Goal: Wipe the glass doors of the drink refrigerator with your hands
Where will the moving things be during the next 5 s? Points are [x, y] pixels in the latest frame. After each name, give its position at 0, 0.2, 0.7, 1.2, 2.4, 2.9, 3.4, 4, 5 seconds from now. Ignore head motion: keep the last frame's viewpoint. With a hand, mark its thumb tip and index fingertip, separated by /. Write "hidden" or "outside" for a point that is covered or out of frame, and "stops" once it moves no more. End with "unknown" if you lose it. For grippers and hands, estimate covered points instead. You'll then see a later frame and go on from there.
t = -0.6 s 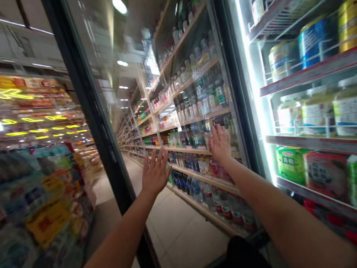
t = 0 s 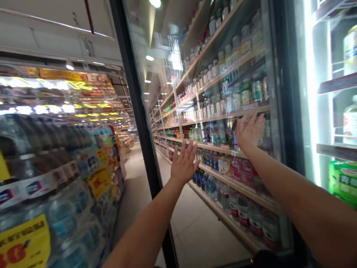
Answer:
crumpled white wipe: [249, 121] [242, 119] [213, 117] [206, 123] [176, 124] [254, 125] [209, 113] [217, 117] [198, 155]
black-framed glass refrigerator door: [209, 119] [214, 121] [218, 119] hidden [211, 114] [207, 112] [210, 114] [203, 110] [204, 114]
right hand: [239, 122]/[255, 114] [235, 122]/[247, 111] [207, 125]/[212, 109] [201, 128]/[203, 121] [177, 137]/[167, 127] [246, 131]/[253, 119] [203, 125]/[204, 110] [209, 127]/[206, 115] [193, 169]/[186, 158]

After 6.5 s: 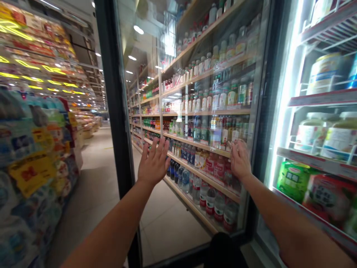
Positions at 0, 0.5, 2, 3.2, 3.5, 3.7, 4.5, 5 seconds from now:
crumpled white wipe: [239, 144] [195, 139] [227, 136] [226, 123] [189, 132] [200, 131] [181, 133] [227, 120]
black-framed glass refrigerator door: [187, 112] [193, 109] [195, 106] [204, 113] [205, 112] [205, 112] [204, 107] [202, 108]
right hand: [232, 155]/[231, 143] [191, 152]/[185, 138] [221, 147]/[219, 134] [216, 132]/[221, 118] [182, 148]/[176, 134] [197, 147]/[190, 135] [183, 147]/[169, 138] [216, 125]/[223, 112]

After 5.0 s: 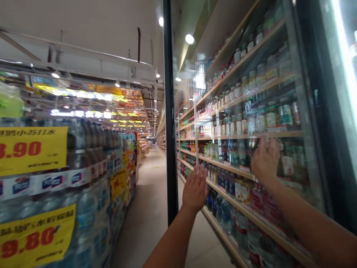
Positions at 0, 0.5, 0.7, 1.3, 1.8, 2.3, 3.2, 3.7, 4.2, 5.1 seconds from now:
crumpled white wipe: [269, 144] [243, 158] [293, 157] [224, 153] [263, 149] [253, 152] [256, 167] [253, 165] [245, 169] [244, 178]
black-framed glass refrigerator door: [237, 134] [236, 135] [238, 132] [241, 132] [240, 134] [239, 134] [234, 144] [234, 144] [239, 136] [236, 136]
left hand: [206, 184]/[206, 169] [207, 182]/[207, 168] [207, 182]/[207, 168] [207, 182]/[208, 167] [207, 182]/[207, 168] [207, 182]/[207, 167] [210, 188]/[210, 171] [209, 184]/[209, 168] [208, 185]/[208, 171] [201, 192]/[202, 175]
right hand: [255, 150]/[262, 136] [243, 174]/[235, 162] [280, 162]/[287, 148] [223, 167]/[213, 156] [254, 157]/[259, 143] [248, 166]/[244, 152] [248, 182]/[247, 166] [245, 180]/[244, 165] [241, 182]/[236, 168] [241, 193]/[237, 180]

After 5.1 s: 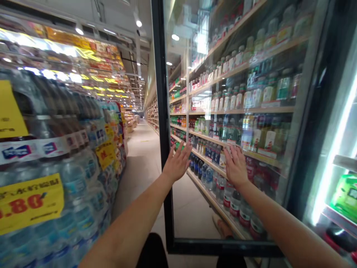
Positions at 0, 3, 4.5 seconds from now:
crumpled white wipe: [232, 148] [205, 150] [217, 160]
black-framed glass refrigerator door: [231, 108] [219, 104] [222, 107]
left hand: [191, 161]/[193, 146] [192, 181]/[196, 173] [206, 164]/[206, 151]
right hand: [227, 161]/[226, 150] [210, 160]/[203, 147] [217, 169]/[214, 156]

